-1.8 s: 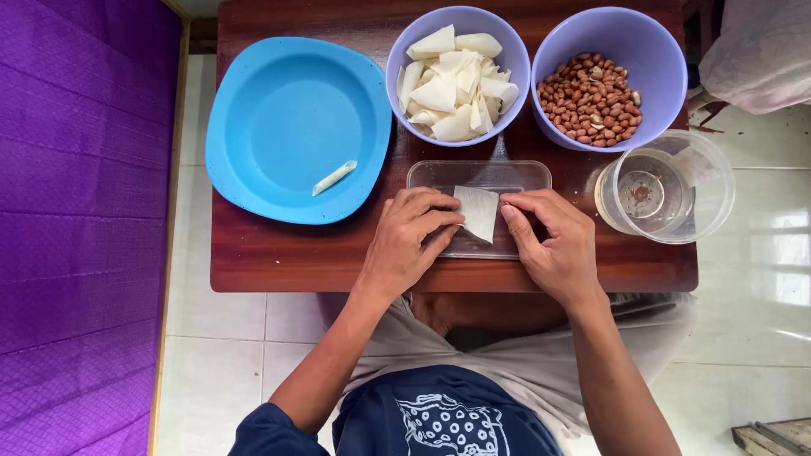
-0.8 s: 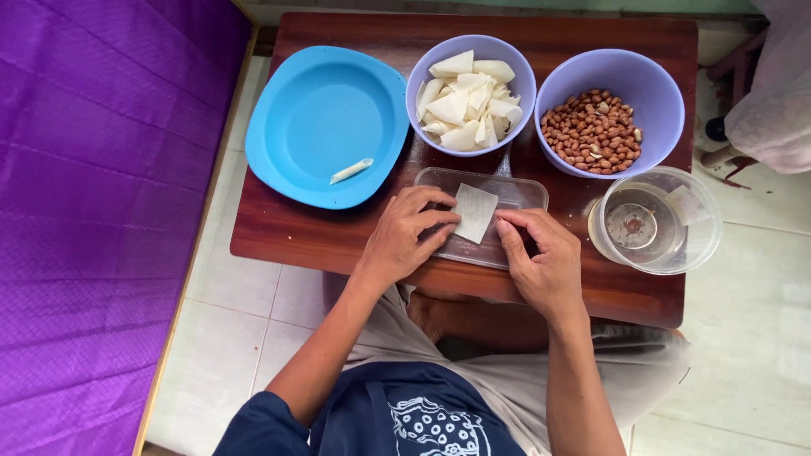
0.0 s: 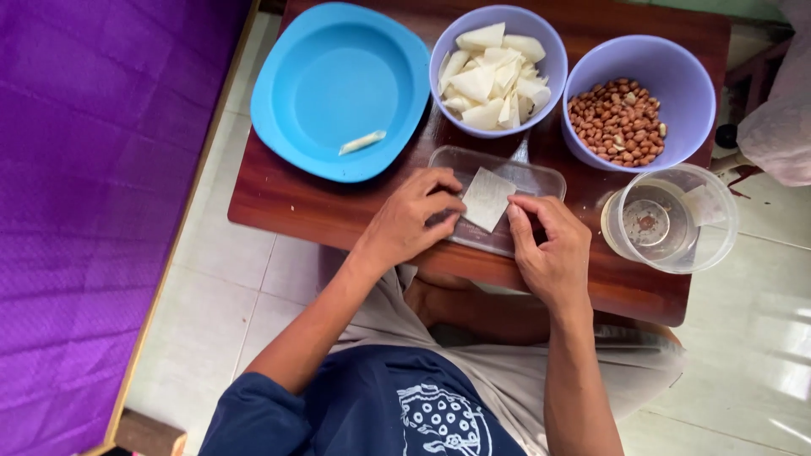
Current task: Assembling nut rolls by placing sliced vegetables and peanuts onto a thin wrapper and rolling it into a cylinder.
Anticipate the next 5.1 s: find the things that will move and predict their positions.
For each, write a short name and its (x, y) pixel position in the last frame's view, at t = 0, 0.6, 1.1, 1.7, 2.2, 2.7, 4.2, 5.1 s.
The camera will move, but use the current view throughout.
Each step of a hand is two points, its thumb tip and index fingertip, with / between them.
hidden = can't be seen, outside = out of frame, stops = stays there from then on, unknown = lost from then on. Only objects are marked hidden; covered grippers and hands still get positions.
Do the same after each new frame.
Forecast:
left hand: (458, 217)/(462, 211) (455, 215)/(454, 211) (480, 236)/(481, 220) (476, 225)/(479, 222) stops
right hand: (511, 205)/(505, 199) (505, 208)/(501, 203) (508, 206)/(500, 202) (496, 212)/(493, 208) (490, 213)/(490, 212) (484, 222)/(484, 213) (486, 219)/(486, 216) (489, 218)/(489, 217)

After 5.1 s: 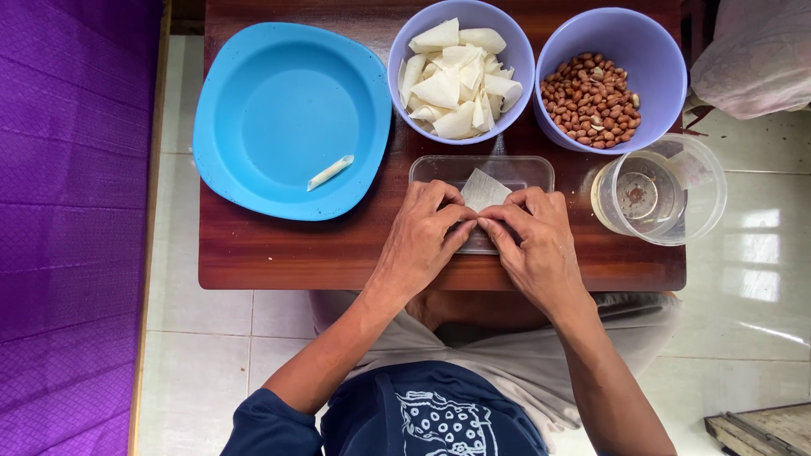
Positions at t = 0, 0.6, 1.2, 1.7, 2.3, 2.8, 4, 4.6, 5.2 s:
left hand: (473, 223)/(471, 221) (472, 220)/(472, 219) (473, 219)/(471, 220) (472, 218)/(472, 214) (471, 216)/(472, 206) (470, 211)/(468, 208) (466, 204)/(466, 198) stops
right hand: (482, 219)/(481, 217) (484, 214)/(484, 215) (483, 213)/(488, 216) (482, 211)/(488, 214) (485, 210)/(484, 212) (483, 204)/(483, 209) (477, 200)/(479, 194) stops

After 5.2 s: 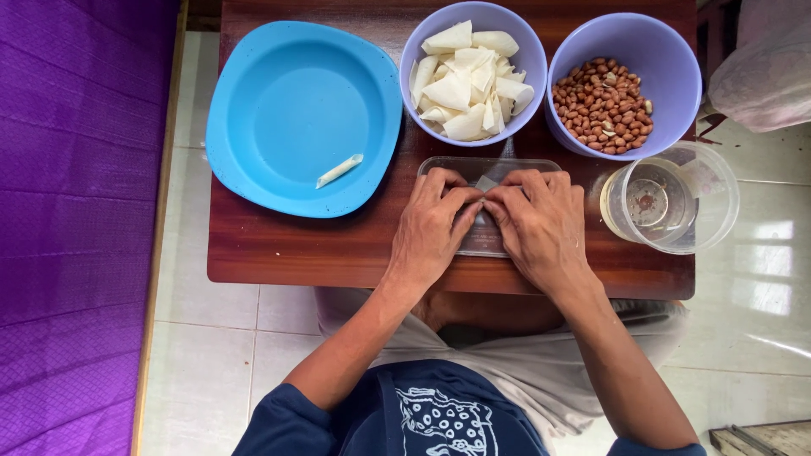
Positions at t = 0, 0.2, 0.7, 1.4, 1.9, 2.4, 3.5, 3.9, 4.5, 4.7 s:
thin white wrapper: (484, 189) (483, 191) (483, 192) (480, 192) (531, 196) (539, 200) (516, 193) (511, 211) stops
left hand: (479, 205)/(479, 198) (479, 204)/(477, 200) (479, 204)/(478, 197) (453, 187)/(460, 174) (524, 212)/(521, 204) (532, 213)/(526, 208) (521, 205)/(519, 193) (525, 234)/(507, 202) (480, 210)/(484, 194) (479, 217)/(482, 202)
right hand: (487, 197)/(491, 197) (487, 198)/(492, 192) (487, 196)/(490, 194) (489, 191)/(493, 192) (534, 200)/(516, 205) (541, 203)/(521, 216) (528, 213)/(518, 197) (535, 224)/(504, 215) (514, 216)/(503, 218) (516, 220)/(503, 225)

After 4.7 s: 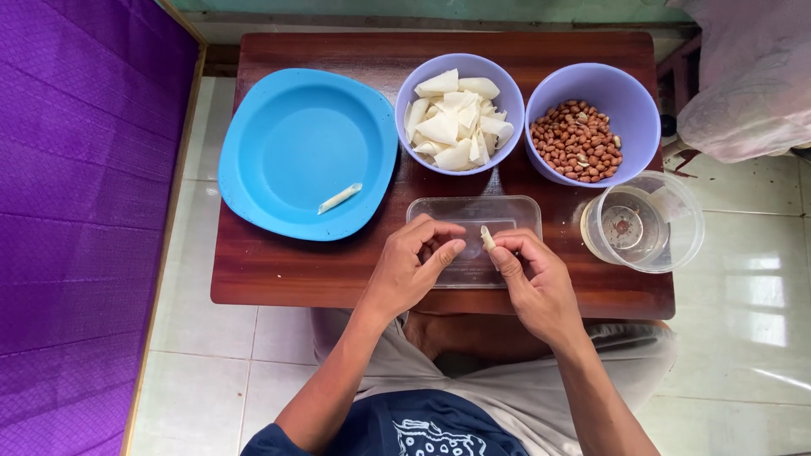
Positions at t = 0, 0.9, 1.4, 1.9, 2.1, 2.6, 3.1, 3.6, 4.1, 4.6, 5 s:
thin white wrapper: (488, 239) (491, 234) (492, 253) (504, 233) (501, 234) (510, 231) (511, 232) (492, 252) (439, 262) (358, 241) (297, 207)
left hand: (461, 246)/(464, 232) (499, 247)/(499, 232) (493, 235)/(495, 232) (497, 252)/(500, 245) (494, 253)/(496, 260) (484, 248)/(491, 256) (473, 243)/(477, 248) (494, 255)/(496, 235) (458, 266)/(456, 252) (293, 234)/(295, 229) (267, 213)/(269, 198)
right hand: (495, 249)/(484, 254) (498, 250)/(484, 256) (492, 248)/(481, 264) (504, 240)/(487, 247) (500, 245)/(484, 243) (514, 233)/(500, 230) (517, 235)/(502, 232) (487, 252)/(480, 260) (444, 268)/(437, 270) (361, 242)/(357, 241) (316, 202)/(317, 203)

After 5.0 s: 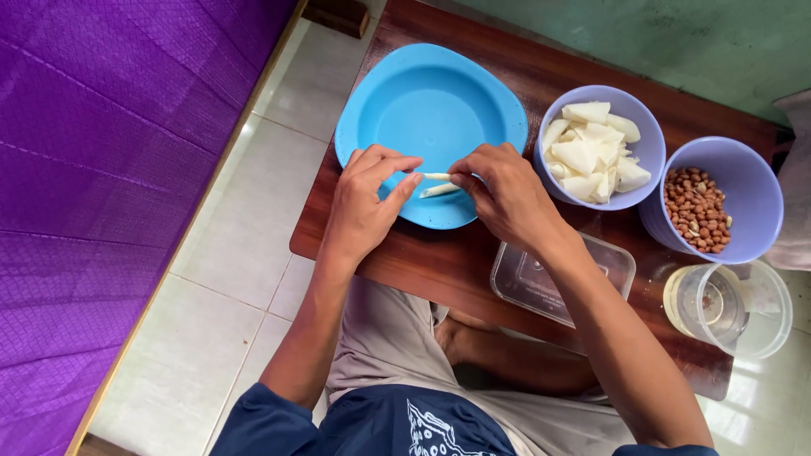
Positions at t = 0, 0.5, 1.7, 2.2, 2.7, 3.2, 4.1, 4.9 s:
thin white wrapper: (442, 176) (432, 174) (440, 181) (441, 183) (463, 175) stops
left hand: (419, 172)/(425, 159) (430, 175)/(434, 166) (430, 182)/(430, 178) (431, 178)/(433, 178) (462, 172)/(462, 169) (659, 84)/(659, 82) (614, 126)/(646, 106) (607, 136)/(639, 88)
right hand: (456, 177)/(456, 178) (453, 172)/(451, 176) (454, 177)/(458, 180) (453, 175)/(455, 178) (519, 201)/(505, 186) (610, 184)/(605, 147) (653, 150)/(654, 120) (657, 138)/(646, 129)

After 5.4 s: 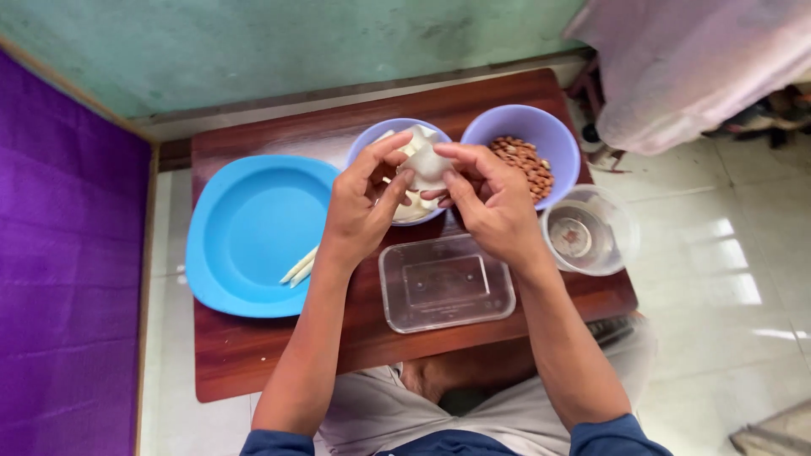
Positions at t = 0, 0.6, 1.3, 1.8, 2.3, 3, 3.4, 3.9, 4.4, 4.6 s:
thin white wrapper: (427, 161) (496, 193) (462, 216) (447, 244) (440, 267) (444, 261) (465, 264) (545, 276) (510, 284) (498, 290)
left hand: (408, 174)/(407, 134) (473, 197)/(481, 167) (411, 227)/(411, 204) (430, 247)/(438, 237) (403, 239)/(428, 240) (440, 269)/(426, 230) (454, 260)/(466, 248) (529, 275)/(547, 271) (495, 280)/(507, 268) (481, 288)/(493, 275)
right hand: (444, 172)/(431, 148) (516, 191)/(515, 164) (472, 216)/(476, 196) (468, 230)/(463, 223) (459, 252)/(461, 257) (457, 256)/(463, 248) (474, 256)/(471, 260) (568, 263)/(557, 273) (525, 275)/(519, 270) (510, 282)/(503, 277)

